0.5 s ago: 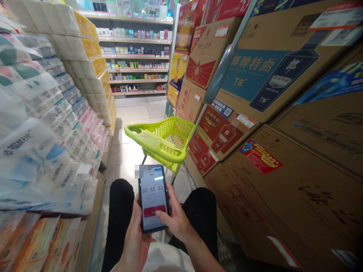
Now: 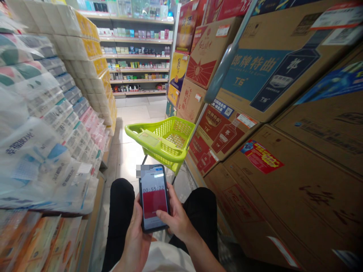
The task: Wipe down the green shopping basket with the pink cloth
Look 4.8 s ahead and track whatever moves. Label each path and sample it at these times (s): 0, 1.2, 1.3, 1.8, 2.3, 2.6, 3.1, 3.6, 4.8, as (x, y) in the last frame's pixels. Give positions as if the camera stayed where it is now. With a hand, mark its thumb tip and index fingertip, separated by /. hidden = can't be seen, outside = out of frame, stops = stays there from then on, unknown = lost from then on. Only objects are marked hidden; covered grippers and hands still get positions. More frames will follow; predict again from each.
right hand: (157, 210)/(161, 181) (158, 209)/(163, 181) (158, 209)/(164, 181) (159, 210)/(164, 181) (160, 209)/(164, 181) (158, 208)/(164, 180) (158, 210)/(164, 181) (158, 210)/(162, 182) (170, 195)/(159, 181)

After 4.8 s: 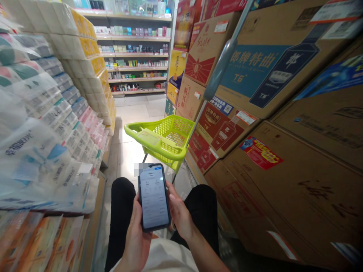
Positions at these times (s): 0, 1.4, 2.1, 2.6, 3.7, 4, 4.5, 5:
right hand: (171, 192)/(159, 179) (171, 191)/(160, 178) (171, 191)/(160, 178) (172, 190)/(160, 177) (163, 203)/(161, 180) (162, 202)/(161, 181) (164, 193)/(160, 182) (169, 188)/(162, 178)

